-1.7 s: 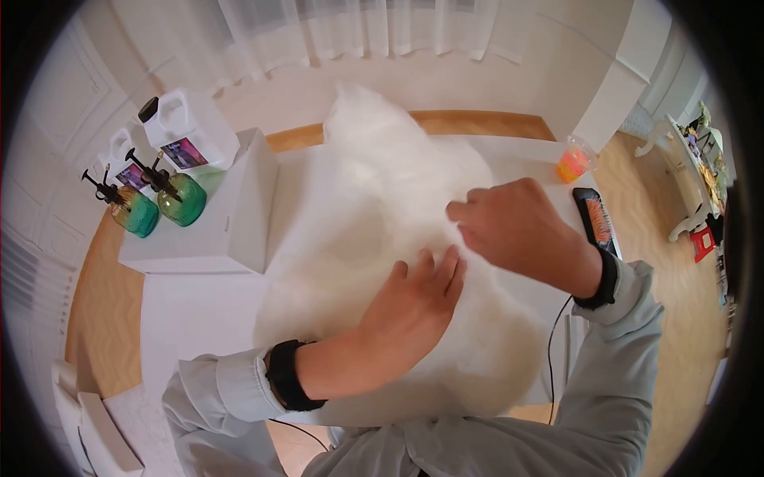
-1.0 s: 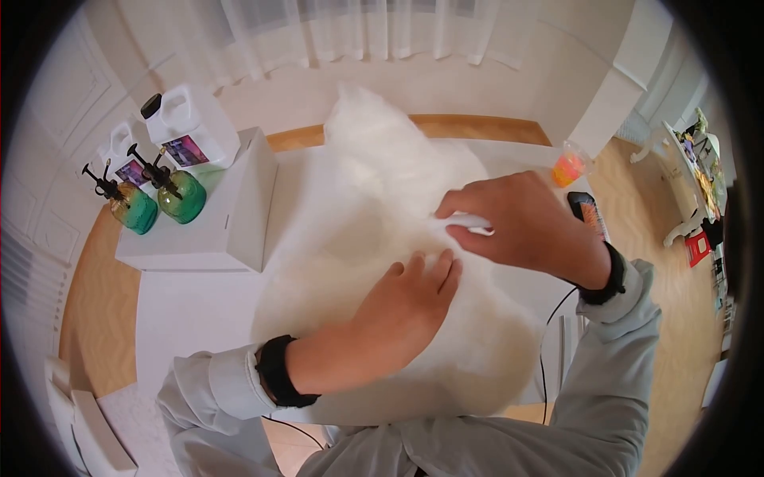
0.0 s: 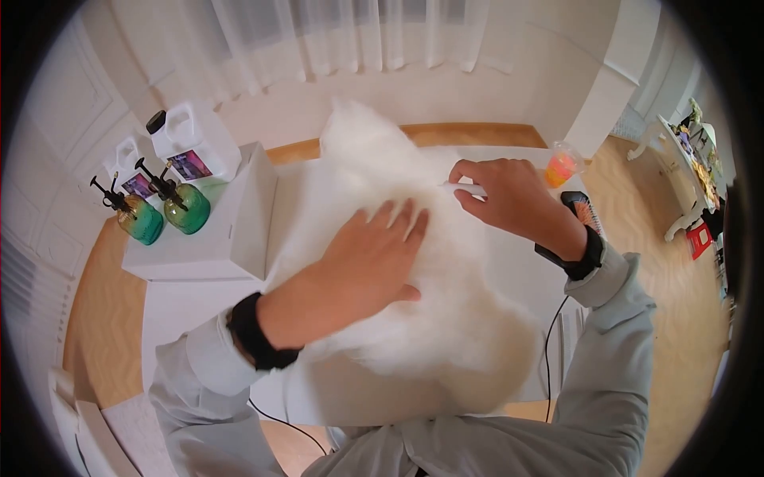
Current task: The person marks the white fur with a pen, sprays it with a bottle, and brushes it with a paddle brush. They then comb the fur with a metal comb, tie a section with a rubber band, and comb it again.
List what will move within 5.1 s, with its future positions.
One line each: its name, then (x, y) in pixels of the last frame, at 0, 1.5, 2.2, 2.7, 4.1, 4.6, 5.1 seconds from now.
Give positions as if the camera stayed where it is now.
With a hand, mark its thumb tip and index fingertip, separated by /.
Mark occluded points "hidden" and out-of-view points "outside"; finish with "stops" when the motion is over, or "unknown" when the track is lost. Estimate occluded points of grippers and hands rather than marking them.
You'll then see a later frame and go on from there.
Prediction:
white marking pen: (467, 188) (461, 222) (468, 184) (458, 221) (434, 164) (442, 163) (437, 182)
left hand: (414, 280)/(420, 212) (379, 222)/(426, 204) (362, 235)/(426, 222) (378, 240)/(422, 229) (363, 230)/(413, 205) (366, 228)/(411, 205) (348, 193)/(393, 166)
right hand: (465, 194)/(464, 186) (462, 230)/(461, 220) (467, 189)/(467, 181) (461, 226)/(459, 217) (433, 172)/(427, 162) (441, 166)/(438, 159) (437, 188)/(433, 179)

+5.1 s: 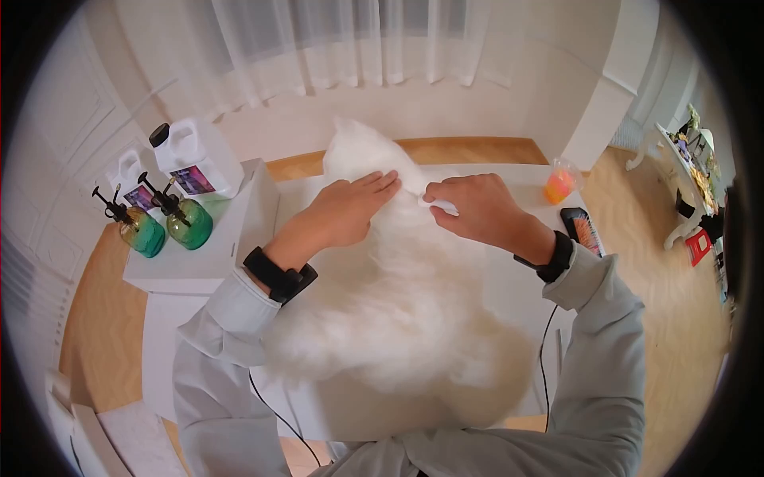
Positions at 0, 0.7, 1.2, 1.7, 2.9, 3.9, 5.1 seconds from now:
white marking pen: (439, 204) (442, 180) (416, 167) (407, 166) (391, 171) (424, 193) (441, 202)
left hand: (351, 214)/(395, 187) (352, 226)/(406, 210) (331, 206)/(369, 168) (342, 230)/(381, 193) (344, 219)/(376, 182) (341, 210)/(360, 167) (373, 267)/(409, 224)
right hand: (439, 210)/(435, 201) (439, 186)/(438, 178) (410, 170)/(408, 160) (404, 171)/(401, 163) (390, 175)/(389, 167) (416, 200)/(413, 190) (435, 208)/(438, 198)

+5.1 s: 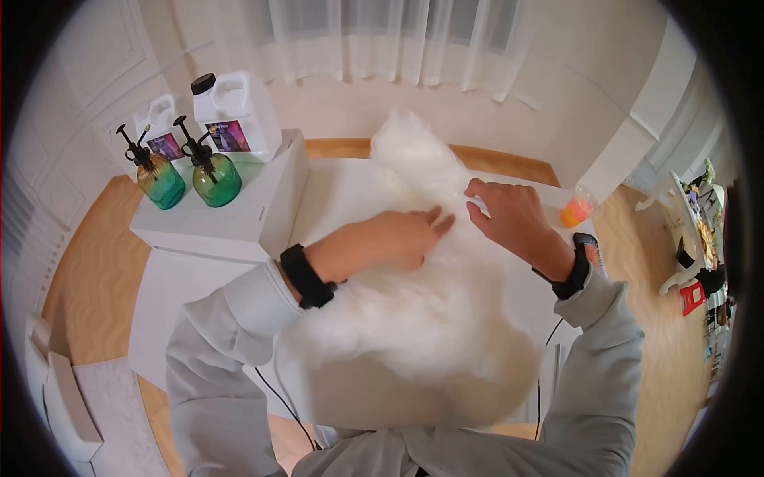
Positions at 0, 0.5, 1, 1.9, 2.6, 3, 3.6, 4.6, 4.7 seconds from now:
white marking pen: (476, 203) (477, 214) (483, 214) (532, 254) (613, 344) (614, 346) (610, 338) hidden hidden
left hand: (404, 253)/(444, 218) (402, 270)/(456, 241) (401, 263)/(456, 241) (411, 366)/(454, 321) (396, 358)/(445, 313) (394, 359)/(443, 315) (390, 352)/(439, 306) (382, 340)/(421, 279) (376, 337)/(419, 280)
right hand: (473, 206)/(477, 198) (477, 218)/(476, 210) (479, 218)/(480, 212) (535, 268)/(539, 261) (611, 350)/(612, 342) (608, 362)/(618, 352) (594, 366)/(603, 358) (485, 281)/(504, 299) (483, 293)/(494, 303)

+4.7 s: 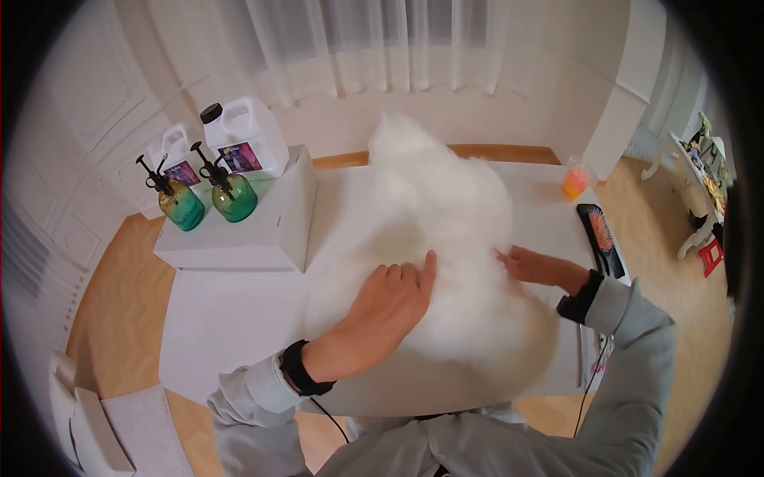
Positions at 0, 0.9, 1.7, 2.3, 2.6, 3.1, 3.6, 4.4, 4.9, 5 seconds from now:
white fluffy fur dog model: (444, 265) (435, 263) (421, 245) stops
green glass spray bottle with black pump: (234, 197) (234, 197) (234, 197) (234, 197) (232, 196) (231, 199) (442, 292) (470, 374) (476, 345) (478, 346)
left hand: (395, 319)/(426, 258) (381, 277)/(426, 242) (362, 198)/(393, 188) (257, 204)/(219, 175) (246, 199)/(216, 182) (253, 194)/(209, 188) (466, 310)/(427, 247) (487, 393)/(422, 340) (488, 368)/(443, 307) (487, 368)/(453, 309)
right hand: (493, 269)/(507, 279) (472, 250)/(472, 250) (454, 220)/(474, 220) (434, 188)/(431, 166) (380, 212)/(366, 190) (294, 249)/(275, 207) (446, 253)/(431, 217) (457, 362)/(469, 301) (480, 333)/(484, 269) (484, 337)/(480, 281)

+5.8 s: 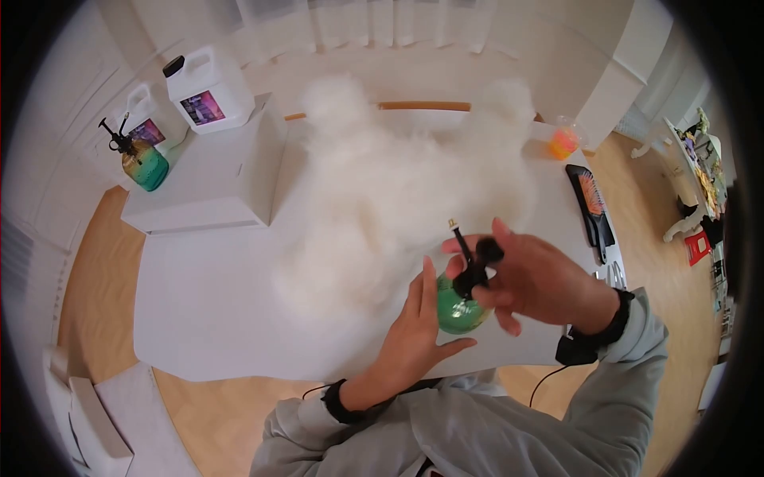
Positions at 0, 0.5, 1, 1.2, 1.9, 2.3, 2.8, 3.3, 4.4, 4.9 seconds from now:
green glass spray bottle with black pump: (462, 302) (462, 277) (498, 271) (523, 266) (511, 315) (480, 335) (550, 297) (564, 220) (532, 328) (487, 272)
left hand: (461, 334)/(428, 262) (410, 260)/(407, 226) (430, 278)/(416, 216) (437, 279)/(435, 212) (405, 239)/(446, 192) (364, 258)/(389, 221) (471, 264)/(495, 222) (490, 239)/(515, 187) (461, 253)/(487, 210) (394, 248)/(394, 189)
right hand: (500, 215)/(451, 261) (433, 173)/(434, 239) (511, 159)/(498, 204) (524, 166)/(496, 205) (492, 246)/(472, 281) (450, 261)/(440, 295) (562, 214)/(538, 240) (568, 128)/(550, 149) (536, 253)/(523, 280) (457, 159)/(457, 208)

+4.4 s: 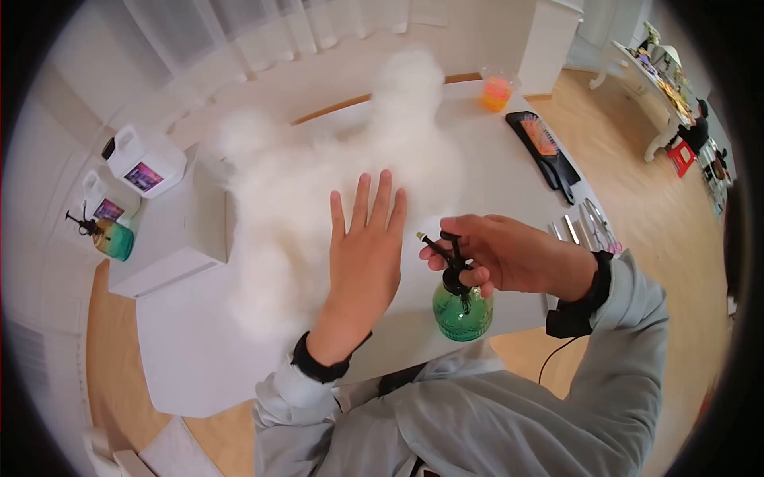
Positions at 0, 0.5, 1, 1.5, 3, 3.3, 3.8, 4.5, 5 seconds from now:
green glass spray bottle with black pump: (463, 306) (340, 269) (283, 250) (334, 313) (534, 180) (533, 183) (521, 164) stops
left hand: (389, 242)/(398, 192) (316, 257)/(295, 203) (270, 254)/(252, 211) (272, 282)/(271, 274) (315, 311)/(322, 273) (342, 319)/(353, 281) (410, 329)/(395, 283) (337, 254)/(339, 254) (312, 308)/(303, 292)
right hand: (447, 224)/(444, 256) (309, 164)/(330, 208) (281, 146)/(303, 183) (302, 263)/(322, 293) (541, 148)/(536, 150) (544, 151)/(543, 149) (455, 183)/(475, 140) (399, 111)/(395, 122) (379, 107)/(367, 107)

